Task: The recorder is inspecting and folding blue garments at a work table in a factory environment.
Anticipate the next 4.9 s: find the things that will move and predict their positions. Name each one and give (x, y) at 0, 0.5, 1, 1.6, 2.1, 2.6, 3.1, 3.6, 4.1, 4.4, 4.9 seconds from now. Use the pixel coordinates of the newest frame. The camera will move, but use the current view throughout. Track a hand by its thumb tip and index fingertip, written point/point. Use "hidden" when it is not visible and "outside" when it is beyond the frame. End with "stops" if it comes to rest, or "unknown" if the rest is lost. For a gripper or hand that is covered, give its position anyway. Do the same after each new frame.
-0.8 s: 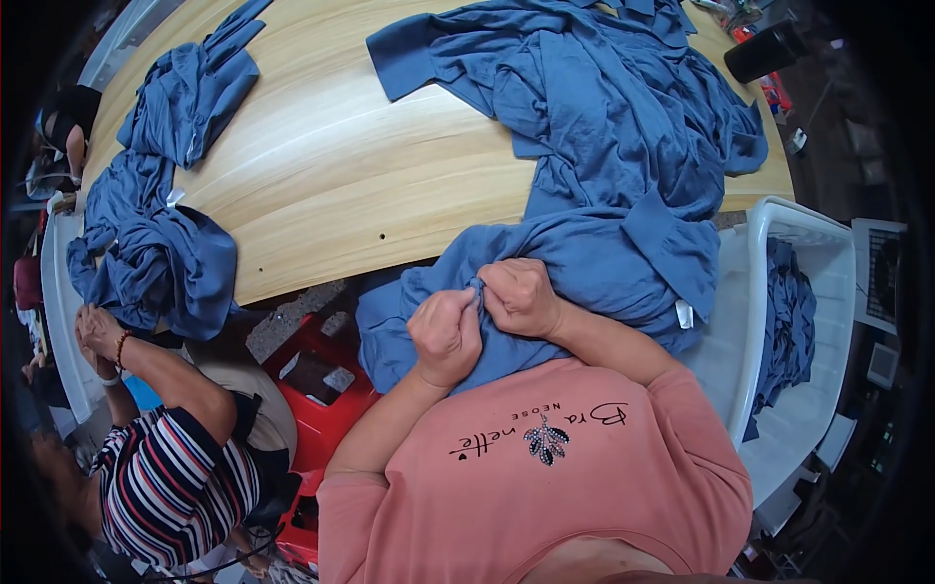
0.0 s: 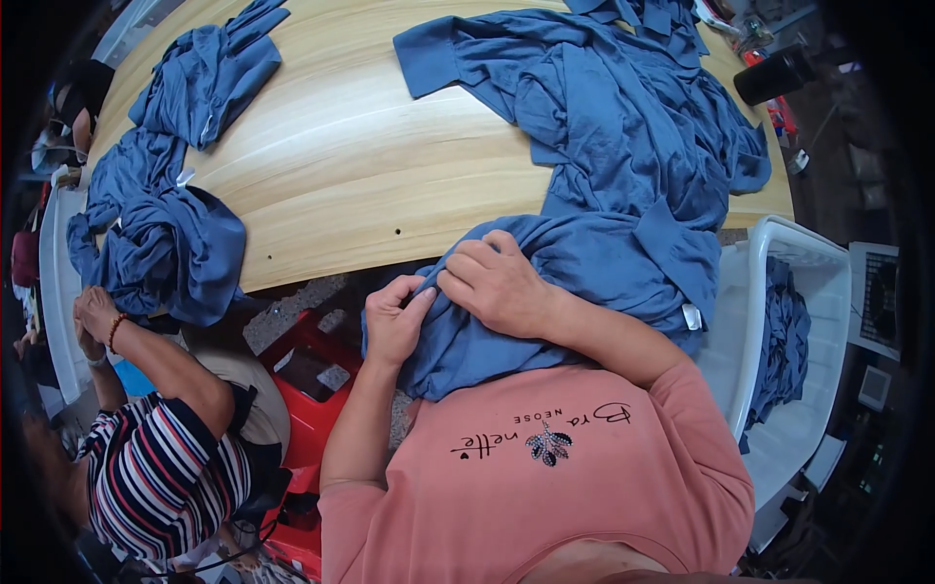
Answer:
left hand: (428, 291)/(433, 286) (439, 299)/(439, 297) (446, 299)/(448, 302) (445, 300)/(449, 298) (448, 304)/(449, 295) (447, 291)/(451, 286) (418, 277)/(420, 271) (429, 287)/(428, 285) (430, 293)/(430, 289) (420, 284)/(419, 280) (403, 284)/(399, 282)
right hand: (464, 298)/(451, 284) (469, 308)/(462, 304) (468, 318)/(458, 312) (467, 312)/(465, 307) (471, 299)/(460, 291) (474, 294)/(482, 292) (495, 265)/(494, 261) (454, 305)/(454, 298) (458, 315)/(459, 310) stops

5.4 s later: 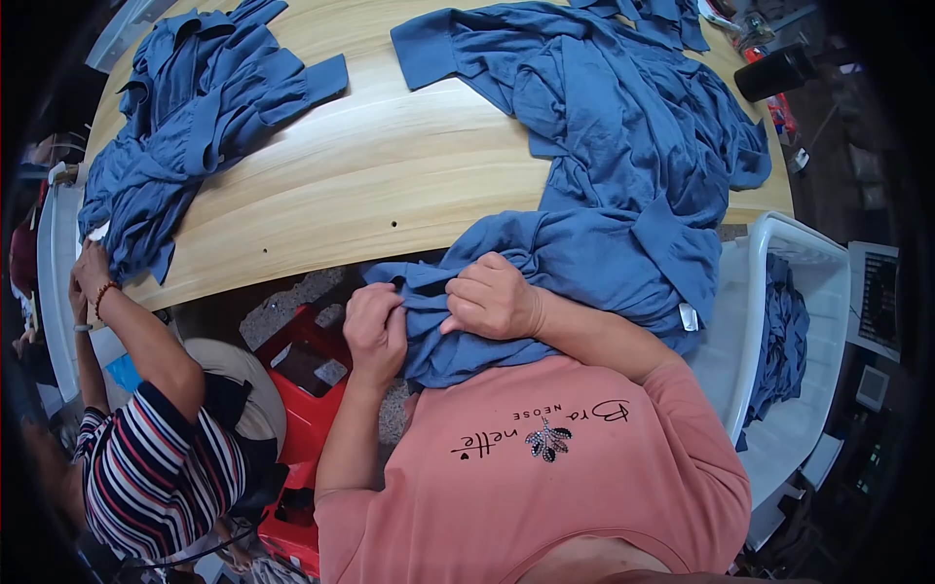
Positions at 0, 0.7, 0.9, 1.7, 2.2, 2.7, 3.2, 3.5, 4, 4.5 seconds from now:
left hand: (399, 310)/(396, 303) (428, 343)/(429, 337) (428, 331)/(429, 322) (423, 279)/(421, 283) (440, 290)/(443, 296) (438, 305)/(441, 296) (433, 305)/(434, 297) (429, 306)/(430, 297) (433, 307)/(432, 302) (429, 292)/(435, 286)
right hand: (451, 326)/(455, 305) (471, 293)/(458, 286) (469, 299)/(460, 287) (463, 320)/(452, 313) (463, 316)/(456, 306) (456, 309)/(455, 303) (461, 302)/(454, 293) (460, 308)/(458, 297) (464, 308)/(462, 299) (469, 303)/(467, 291)

